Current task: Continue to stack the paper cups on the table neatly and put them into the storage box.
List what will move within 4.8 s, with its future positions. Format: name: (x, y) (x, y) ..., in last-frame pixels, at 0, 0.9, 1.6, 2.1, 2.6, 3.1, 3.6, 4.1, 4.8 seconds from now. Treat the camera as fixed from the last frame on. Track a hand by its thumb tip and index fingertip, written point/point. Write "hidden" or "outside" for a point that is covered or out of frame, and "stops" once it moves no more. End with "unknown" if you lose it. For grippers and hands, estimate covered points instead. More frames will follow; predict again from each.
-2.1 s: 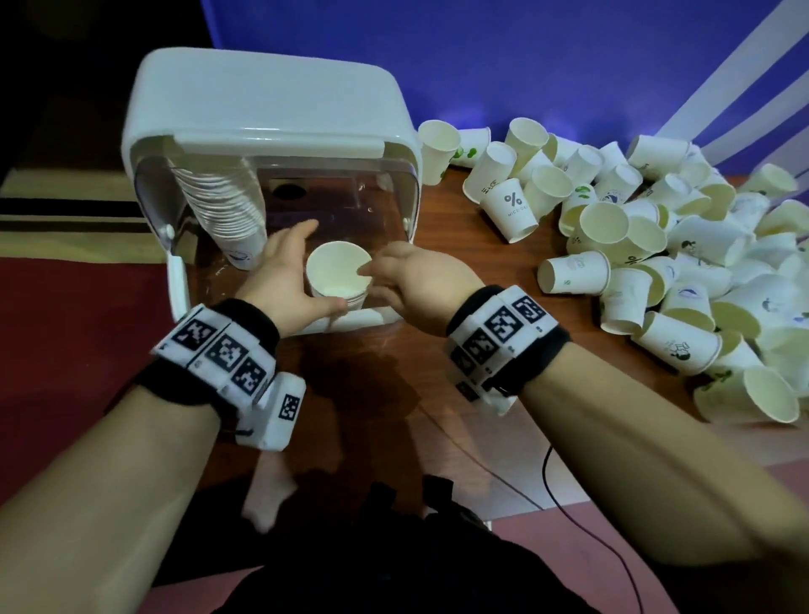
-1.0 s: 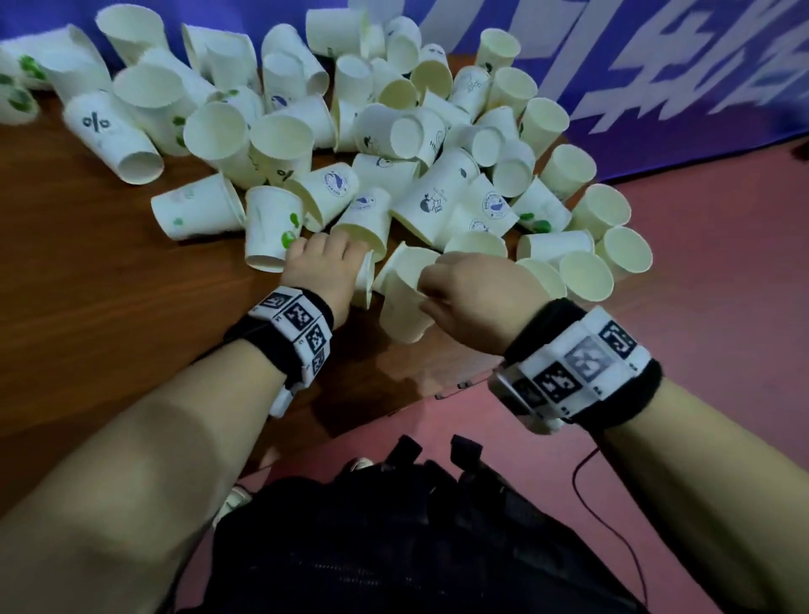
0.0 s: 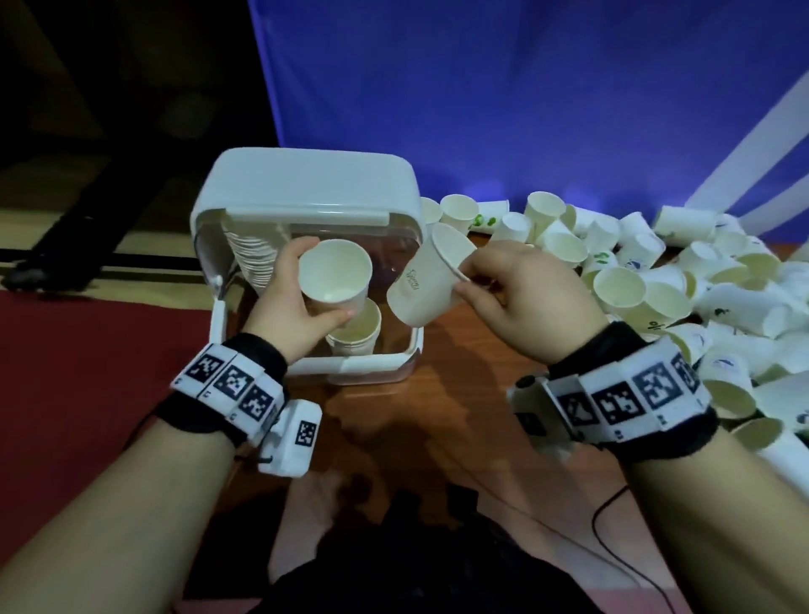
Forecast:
stack of nested paper cups: (354, 332) (349, 332) hidden hidden (359, 328) (359, 328) (352, 332) (368, 314) (368, 314)
white paper cup with faint lettering: (427, 276) (347, 312) hidden hidden (386, 317) hidden hidden hidden hidden
paper cup with green leaves: (643, 366) (643, 366) (643, 362) (638, 374) (455, 293) (348, 287) (352, 324) hidden hidden
paper cup with percent sign: (783, 448) (783, 448) (765, 449) (792, 440) (590, 311) (424, 261) (355, 274) (369, 303) hidden
paper cup with green dots: (586, 331) (586, 331) (586, 331) (586, 331) (586, 331) (586, 331) (586, 331) (586, 331) (549, 307)
left hand: (351, 309)/(316, 237) (365, 354)/(333, 269) (666, 386)/(622, 356) (675, 383)/(630, 351) (481, 329)/(435, 261) (359, 320)/(328, 256) (376, 350)/(343, 295) (400, 317)/(374, 259) (521, 262)/(510, 246)
right hand: (454, 281)/(460, 278) (375, 342)/(356, 319) (782, 448)/(743, 426) (790, 405)/(771, 401) (626, 324)/(608, 321) (452, 277)/(445, 274) (370, 287)/(363, 287) (464, 290)/(453, 273) (574, 293)/(568, 275)

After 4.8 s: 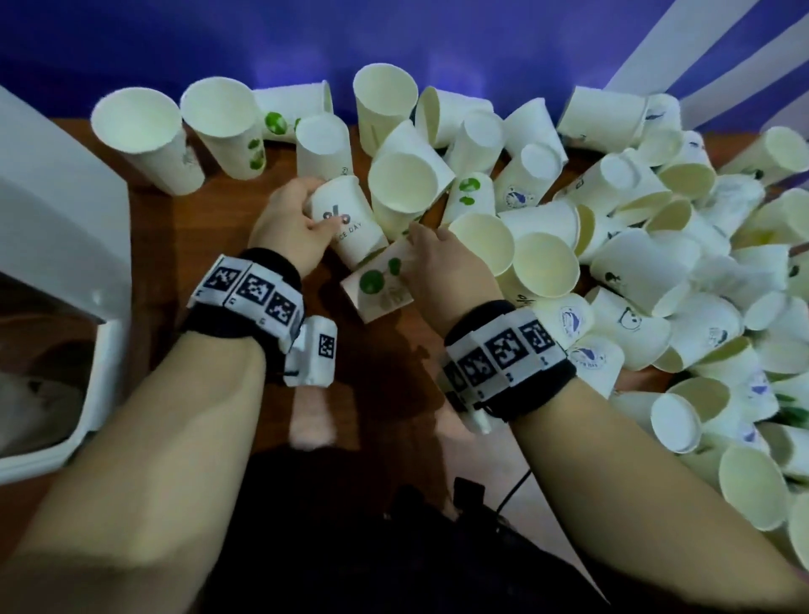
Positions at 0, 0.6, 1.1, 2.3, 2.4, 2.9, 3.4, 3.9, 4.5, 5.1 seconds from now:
paper cup with percent sign: (346, 220) (95, 245) outside hidden hidden hidden hidden hidden hidden hidden
paper cup with green dots: (383, 281) (300, 255) outside outside outside outside outside hidden hidden hidden
paper cup with green leaves: (402, 192) (402, 192) (402, 192) (402, 192) (402, 192) (393, 195) (269, 203) outside outside hidden
white paper cup with small lettering: (480, 244) (480, 244) (480, 244) (480, 244) (480, 244) (468, 248) (387, 258) outside outside outside
left hand: (335, 212)/(321, 180) (28, 205)/(57, 209) outside outside (102, 344)/(112, 276) (388, 223)/(392, 212) (241, 210)/(259, 207) outside outside outside
right hand: (408, 268)/(408, 231) (328, 263)/(328, 243) outside (134, 356)/(120, 303) (343, 294)/(344, 256) (473, 274)/(470, 265) (396, 271)/(399, 254) outside outside outside

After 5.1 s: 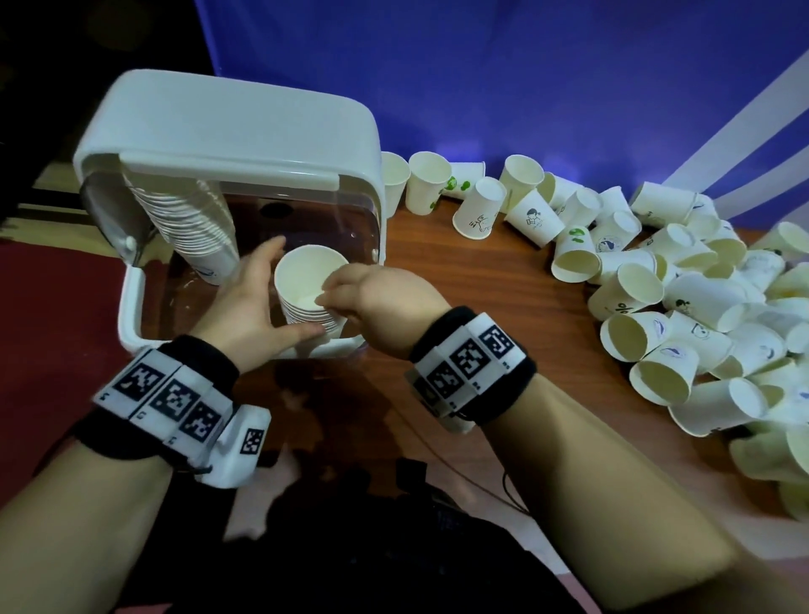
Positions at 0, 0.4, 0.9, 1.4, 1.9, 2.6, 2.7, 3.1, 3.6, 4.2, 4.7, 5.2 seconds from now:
stack of nested paper cups: (313, 301) (313, 297) (313, 297) (313, 297) (313, 297) (318, 304) (315, 298) (336, 302) (336, 302) (336, 302) (336, 302) (319, 297)
paper cup with percent sign: (626, 291) (626, 291) (600, 285) (553, 228) (316, 226) (324, 287) hidden hidden hidden hidden hidden hidden
paper cup with blue logo: (635, 335) (637, 330) (641, 324) (669, 259) (424, 228) (306, 244) (315, 269) (337, 277) hidden hidden hidden hidden
paper cup with blue logo: (665, 372) (665, 372) (665, 372) (665, 372) (665, 372) (665, 372) (665, 372) (665, 372) (665, 372) (626, 322) (296, 229) (318, 263)
paper cup with cartoon figure: (718, 405) (718, 405) (718, 405) (718, 405) (718, 405) (718, 405) (718, 405) (718, 405) (711, 409) (705, 337) (468, 221) (425, 198)
left hand: (324, 332)/(282, 238) (486, 283)/(503, 257) (614, 295)/(618, 291) (590, 222)/(582, 217) (317, 235)/(320, 234) (325, 327)/(297, 240) (327, 324)/(301, 247) (364, 295)/(347, 224) (641, 368)/(634, 332) (593, 311)/(581, 294) (224, 209)/(230, 203) (311, 236)/(291, 203)
right hand: (341, 310)/(317, 296) (583, 310)/(565, 305) (643, 321)/(636, 323) (680, 258)/(660, 255) (447, 242)/(441, 235) (339, 256)/(336, 255) (334, 286)/(326, 285) (452, 297)/(437, 277) (726, 414)/(721, 381) (733, 354)/(726, 318) (462, 268)/(471, 212) (398, 248)/(436, 193)

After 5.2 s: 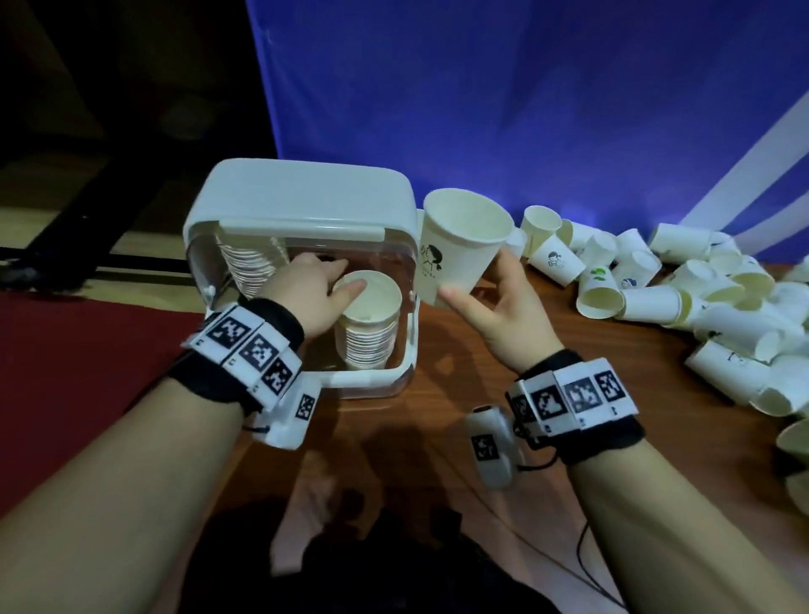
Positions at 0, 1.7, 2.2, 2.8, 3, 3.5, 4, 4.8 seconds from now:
paper cup with cartoon figure: (458, 243) hidden (376, 281) hidden hidden hidden hidden hidden
paper cup with outlined animal: hidden (510, 257) (526, 208) (378, 256) (366, 270) (366, 308) hidden hidden
paper cup with cartoon figure: (556, 260) (552, 265) (583, 211) (473, 203) (457, 194) (375, 258) (372, 290) hidden
left hand: (362, 278)/(344, 253) (517, 254)/(514, 227) (527, 233)/(501, 190) (385, 304)/(356, 247) (384, 319)/(352, 270) (382, 328)/(350, 267) (394, 296)/(356, 221) (471, 241)/(463, 227)
right hand: (438, 284)/(466, 239) (551, 240)/(542, 243) (606, 204)/(598, 203) (499, 220)/(492, 218) (494, 213)/(485, 214) (401, 262)/(382, 257) (420, 287)/(400, 270) (542, 229)/(534, 224)

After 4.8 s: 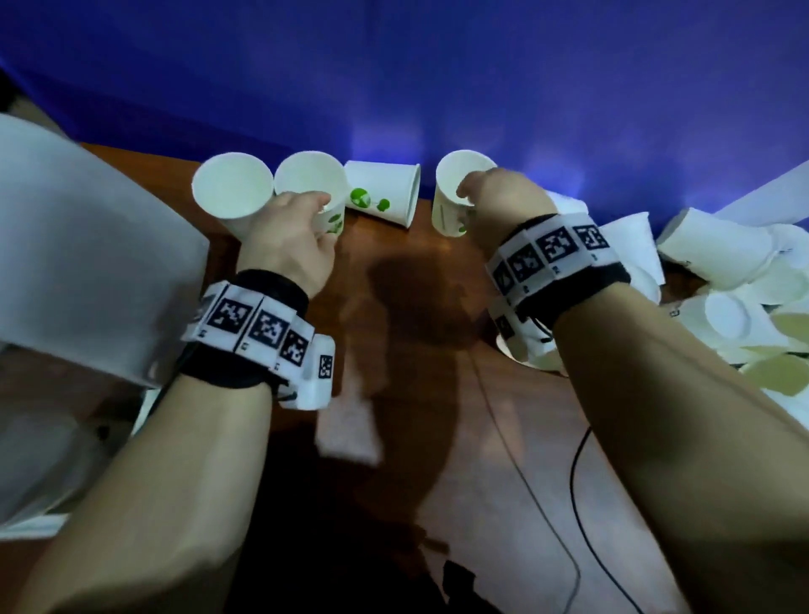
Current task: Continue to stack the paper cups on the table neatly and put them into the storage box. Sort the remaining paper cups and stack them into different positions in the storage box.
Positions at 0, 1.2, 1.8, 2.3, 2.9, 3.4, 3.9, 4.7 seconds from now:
paper cup with line of text: (460, 191) outside outside outside (16, 352) hidden hidden hidden
paper cup with green leaves: (312, 189) outside outside hidden hidden hidden hidden hidden
right hand: (467, 209)/(464, 192) outside unknown

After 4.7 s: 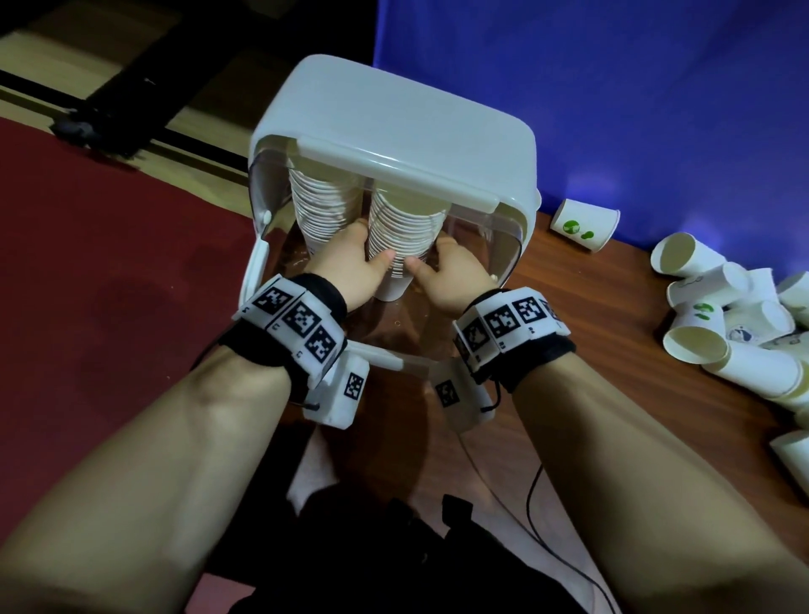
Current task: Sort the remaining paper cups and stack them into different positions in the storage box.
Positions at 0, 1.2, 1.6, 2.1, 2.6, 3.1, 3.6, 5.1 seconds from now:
paper cup with dark green print: (531, 205) (531, 205) (531, 193) (578, 220) (541, 283) (437, 306) (434, 317) hidden
paper cup with green dots: (585, 224) (585, 224) (589, 217) (613, 215) (620, 248) (505, 286) (452, 286) hidden
left hand: (391, 245)/(378, 230) (604, 261)/(606, 240) (555, 219)/(538, 188) (579, 225)/(571, 222) (552, 306)/(513, 308) (436, 320)/(437, 319) (431, 322)/(426, 270) (672, 316)/(668, 306)
right hand: (407, 254)/(429, 236) (614, 282)/(605, 282) (599, 224)/(608, 222) (641, 225)/(638, 228) (666, 267)/(656, 259) (537, 310)/(527, 301) (471, 320)/(454, 305) (808, 362)/(794, 362)

